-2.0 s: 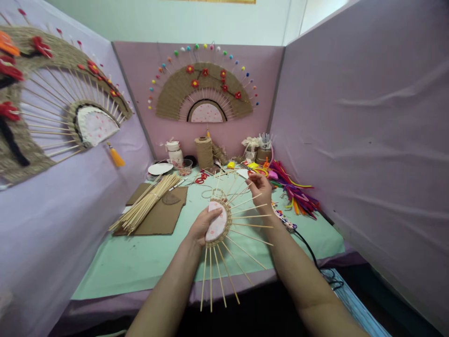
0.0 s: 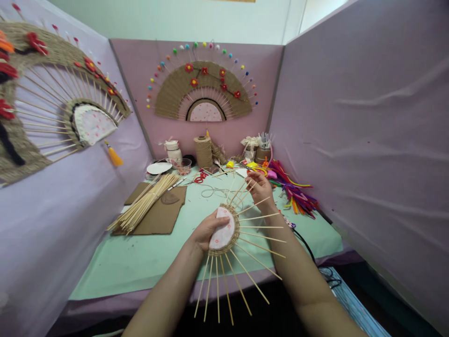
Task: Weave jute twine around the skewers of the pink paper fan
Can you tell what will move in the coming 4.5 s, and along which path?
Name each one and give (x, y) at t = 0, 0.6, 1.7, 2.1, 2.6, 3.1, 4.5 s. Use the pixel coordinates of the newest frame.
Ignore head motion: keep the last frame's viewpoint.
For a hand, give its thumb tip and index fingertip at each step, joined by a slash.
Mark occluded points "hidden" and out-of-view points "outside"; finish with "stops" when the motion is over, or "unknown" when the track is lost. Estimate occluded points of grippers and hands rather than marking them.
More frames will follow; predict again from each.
pink paper fan with skewers: (225, 230) (227, 234) (228, 238) (226, 235) (225, 235) (229, 241) (234, 235)
jute twine strand: (226, 192) (225, 193) (215, 193) (220, 193) (225, 192) (224, 195) (213, 194)
left hand: (231, 219)/(230, 214) (234, 225)/(234, 220) (234, 218)/(236, 212) (232, 217)/(233, 210) (232, 217)/(234, 211) (236, 222)/(239, 216) (235, 217)/(229, 208)
right hand: (248, 179)/(250, 174) (249, 178)/(251, 175) (222, 195)/(223, 193) (235, 185)/(237, 182) (249, 178)/(251, 172) (241, 182)/(243, 179) (216, 200)/(214, 197)

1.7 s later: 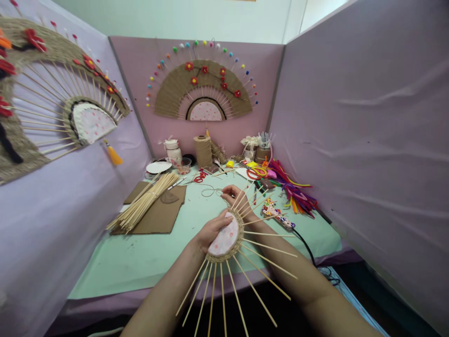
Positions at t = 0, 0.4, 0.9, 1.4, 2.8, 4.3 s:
jute twine strand: (215, 192) (220, 193) (224, 191) (224, 195) (212, 193) (215, 193)
left hand: (233, 218)/(236, 211) (232, 216)/(233, 209) (231, 216)/(233, 210) (236, 222)/(239, 216) (235, 217)/(228, 207) (219, 208)/(220, 211)
right hand: (222, 194)/(223, 192) (234, 184)/(237, 182) (249, 178)/(251, 171) (241, 181)/(243, 178) (216, 199)/(214, 196) (215, 207)/(215, 207)

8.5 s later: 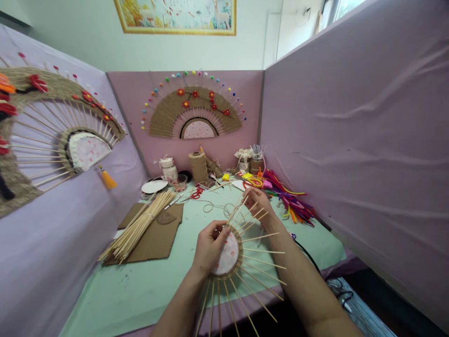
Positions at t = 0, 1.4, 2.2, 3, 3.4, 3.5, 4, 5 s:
pink paper fan with skewers: (229, 254) (219, 248) (219, 245) (221, 249) (221, 253) (221, 253) (221, 253) (215, 243)
jute twine strand: (227, 210) (216, 211) (217, 211) (224, 212) (229, 212) (228, 212) (229, 211) (219, 210)
left hand: (229, 229)/(230, 225) (215, 221)/(216, 217) (217, 221)/(214, 215) (223, 226)/(220, 222) (227, 229)/(225, 227) (227, 230)/(225, 227) (227, 229)/(224, 228) (213, 221)/(211, 218)
right hand: (249, 190)/(248, 195) (226, 218)/(229, 220) (227, 215)/(232, 218) (243, 196)/(242, 200) (245, 195)/(246, 194) (246, 195)/(247, 194) (249, 193)/(248, 191) (232, 207)/(234, 211)

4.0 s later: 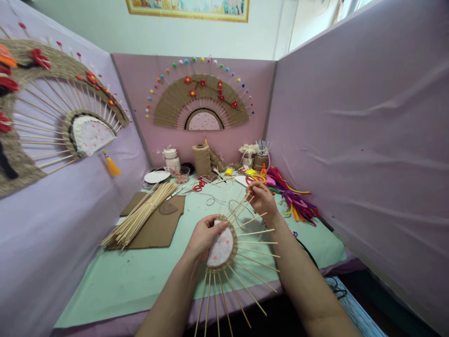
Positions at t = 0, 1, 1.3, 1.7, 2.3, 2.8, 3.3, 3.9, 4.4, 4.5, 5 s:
pink paper fan with skewers: (222, 245) (217, 235) (214, 232) (213, 236) (212, 236) (216, 243) (214, 242) (209, 228) stops
jute twine strand: (232, 205) (222, 203) (217, 202) (218, 205) (224, 210) (231, 208) (233, 207) (220, 208) (223, 210) stops
left hand: (229, 222)/(227, 221) (217, 213)/(214, 210) (210, 211)/(206, 201) (210, 211)/(208, 214) (209, 211)/(207, 213) (219, 217)/(216, 219) (217, 217)/(214, 219) (200, 206)/(199, 206) stops
right hand: (253, 188)/(252, 186) (235, 201)/(237, 205) (225, 229)/(230, 231) (226, 223)/(231, 224) (235, 208)/(237, 211) (245, 193)/(244, 194) (248, 192)/(246, 194) (227, 227)/(231, 229) (225, 229)/(226, 232) (226, 229)/(227, 232) (233, 216)/(236, 217)

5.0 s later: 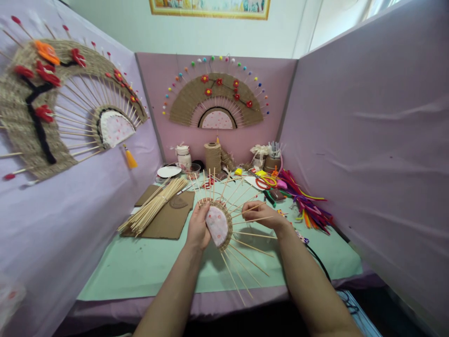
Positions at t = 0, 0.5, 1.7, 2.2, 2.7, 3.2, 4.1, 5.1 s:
pink paper fan with skewers: (218, 225) (218, 227) (212, 221) (214, 218) (218, 214) (216, 214) (219, 216) (211, 213)
jute twine strand: (234, 211) (239, 222) (225, 208) (222, 199) (229, 200) (230, 202) (233, 206) (239, 225)
left hand: (212, 202)/(209, 201) (215, 203)/(212, 204) (202, 199)/(201, 200) (203, 201)/(201, 203) (220, 207)/(223, 206) (217, 207)/(218, 205) (223, 209)/(220, 206) (217, 206)/(212, 204)
right hand: (243, 215)/(245, 217) (256, 196)/(255, 197) (235, 229)/(227, 223) (222, 215)/(219, 208) (227, 211)/(222, 204) (229, 205)/(230, 208) (230, 205)/(232, 208) (261, 191)/(259, 190)

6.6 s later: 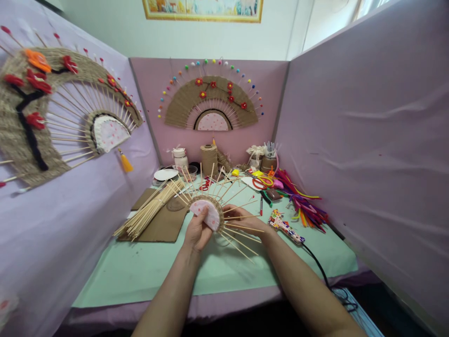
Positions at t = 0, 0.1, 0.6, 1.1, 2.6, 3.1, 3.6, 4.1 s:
left hand: (208, 207)/(206, 204) (208, 207)/(206, 204) (209, 207)/(212, 202) (203, 204)/(203, 200) (197, 204)/(200, 199) (203, 205)/(202, 201) (216, 209)/(211, 203) (211, 208)/(208, 199)
right hand: (224, 224)/(220, 214) (224, 221)/(221, 212) (224, 221)/(226, 222) (231, 216)/(234, 217) (224, 233)/(227, 237) (222, 223)/(221, 217) (225, 219)/(223, 214) (224, 217)/(227, 218)

